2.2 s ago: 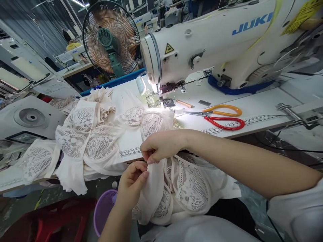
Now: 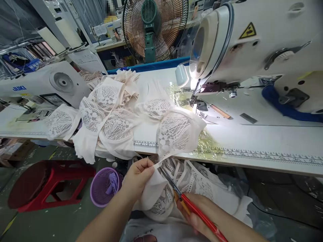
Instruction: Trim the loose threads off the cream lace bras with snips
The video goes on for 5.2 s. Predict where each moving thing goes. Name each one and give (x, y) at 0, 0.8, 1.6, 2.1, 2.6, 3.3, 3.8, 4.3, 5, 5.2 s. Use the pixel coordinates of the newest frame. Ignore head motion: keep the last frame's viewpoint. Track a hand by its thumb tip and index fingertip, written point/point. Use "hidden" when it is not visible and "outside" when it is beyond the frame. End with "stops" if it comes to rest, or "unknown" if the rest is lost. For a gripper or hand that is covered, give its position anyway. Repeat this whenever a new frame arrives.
scissors with red and orange handles: (186, 203) (179, 200) (221, 200) (297, 213) (264, 217) (231, 221) (242, 227) outside (249, 142) (255, 142)
cream lace bra: (157, 195) (156, 197) (188, 210) (198, 209) (199, 211) (181, 216) (177, 221) (204, 225) (202, 210) (205, 211)
left hand: (158, 168)/(153, 173) (155, 169)/(151, 175) (189, 194)/(184, 187) (165, 189)/(169, 190) (187, 205)/(182, 207) (152, 192)/(162, 193) (161, 198)/(161, 198) (197, 200)/(200, 180) (174, 179)/(177, 174) (175, 179)/(178, 175)
right hand: (180, 219)/(193, 224) (172, 209)/(182, 212) (191, 199)/(201, 198) (242, 204)/(248, 203) unknown

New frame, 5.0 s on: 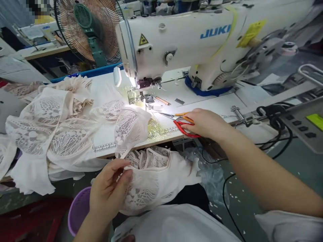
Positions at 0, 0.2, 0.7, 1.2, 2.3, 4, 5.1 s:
cream lace bra: (149, 185) (150, 184) (142, 186) (138, 188) (133, 199) (140, 207) (140, 198)
left hand: (127, 170)/(128, 165) (127, 169)/(126, 165) (119, 171)/(117, 165) (114, 172)/(110, 164) (115, 173)/(116, 178) (122, 238)/(128, 226) (116, 194)/(123, 192)
right hand: (184, 124)/(189, 124) (172, 139)/(170, 135) (155, 175)/(155, 175) (155, 186)/(156, 187) (155, 185)/(160, 194) (168, 220)/(168, 228) (159, 201)/(171, 197)

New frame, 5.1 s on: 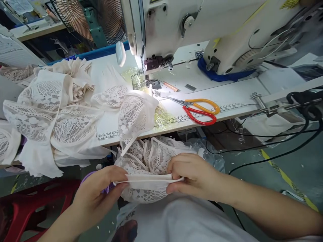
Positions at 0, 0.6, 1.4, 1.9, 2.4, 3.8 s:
cream lace bra: (146, 187) (146, 188) (154, 194) (148, 200) (128, 196) (147, 186)
left hand: (121, 182)/(129, 181) (119, 180)/(122, 173) (134, 168)/(126, 159) (140, 168)/(138, 171) (90, 178)/(88, 178) (112, 161)/(109, 162)
right hand: (167, 191)/(178, 186) (165, 188)/(166, 182) (176, 189)/(180, 187) unknown

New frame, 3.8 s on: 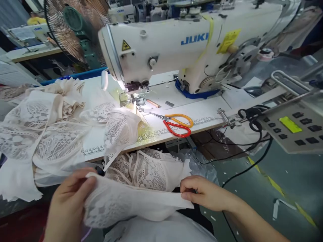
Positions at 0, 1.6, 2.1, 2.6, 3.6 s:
scissors with red and orange handles: (172, 122) hidden (170, 180) (173, 181) (161, 190)
cream lace bra: (126, 202) (131, 196) (132, 199) (134, 201) (124, 201)
left hand: (92, 177)/(90, 178) (138, 164)/(134, 170) (141, 167)/(137, 171) (143, 169)/(138, 171) (118, 176)/(116, 177)

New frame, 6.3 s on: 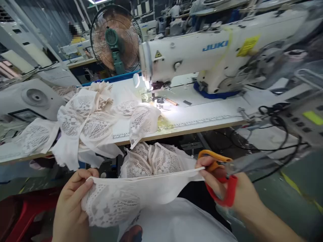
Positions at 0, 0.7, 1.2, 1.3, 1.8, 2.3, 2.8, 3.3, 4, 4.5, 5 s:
scissors with red and orange handles: hidden (204, 159) (181, 156) (160, 161) (151, 165) (154, 166) (155, 165) (159, 163) (151, 170) (162, 173) (162, 175)
cream lace bra: (134, 195) (146, 171) (141, 167) (138, 167) (128, 170) (130, 169) (131, 167) (134, 165) (130, 169) (135, 173) (137, 174)
left hand: (95, 178)/(90, 179) (121, 155)/(115, 156) (120, 153)/(117, 155) (120, 154)/(117, 156) (114, 164)/(112, 161) (116, 165)/(116, 160) (117, 159)/(117, 157) (119, 157)/(118, 154) (118, 158)/(118, 160) (121, 157)/(119, 162) (122, 157)/(121, 161)

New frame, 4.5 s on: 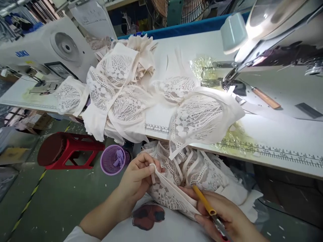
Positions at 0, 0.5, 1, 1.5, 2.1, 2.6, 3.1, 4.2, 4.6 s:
scissors with red and orange handles: (213, 216) (208, 210) (216, 214) (181, 224) (300, 211) (223, 159) hidden outside (296, 214)
cream lace bra: (172, 196) (172, 195) (175, 197) (147, 219) hidden hidden hidden hidden hidden
cream lace bra: (194, 109) (194, 109) (194, 109) (194, 109) (189, 110) (188, 122) hidden (228, 169) (198, 170)
left hand: (158, 167)/(152, 169) (158, 167)/(153, 168) (161, 166)/(157, 167) (124, 200)/(126, 195) (168, 153)/(176, 137) (200, 160)/(201, 155) (171, 116)/(170, 85) outside outside
right hand: (197, 210)/(190, 214) (195, 208)/(198, 216) (213, 211)/(195, 192) (182, 233)/outside (271, 200)/(269, 193) (232, 156)/(220, 147) unknown

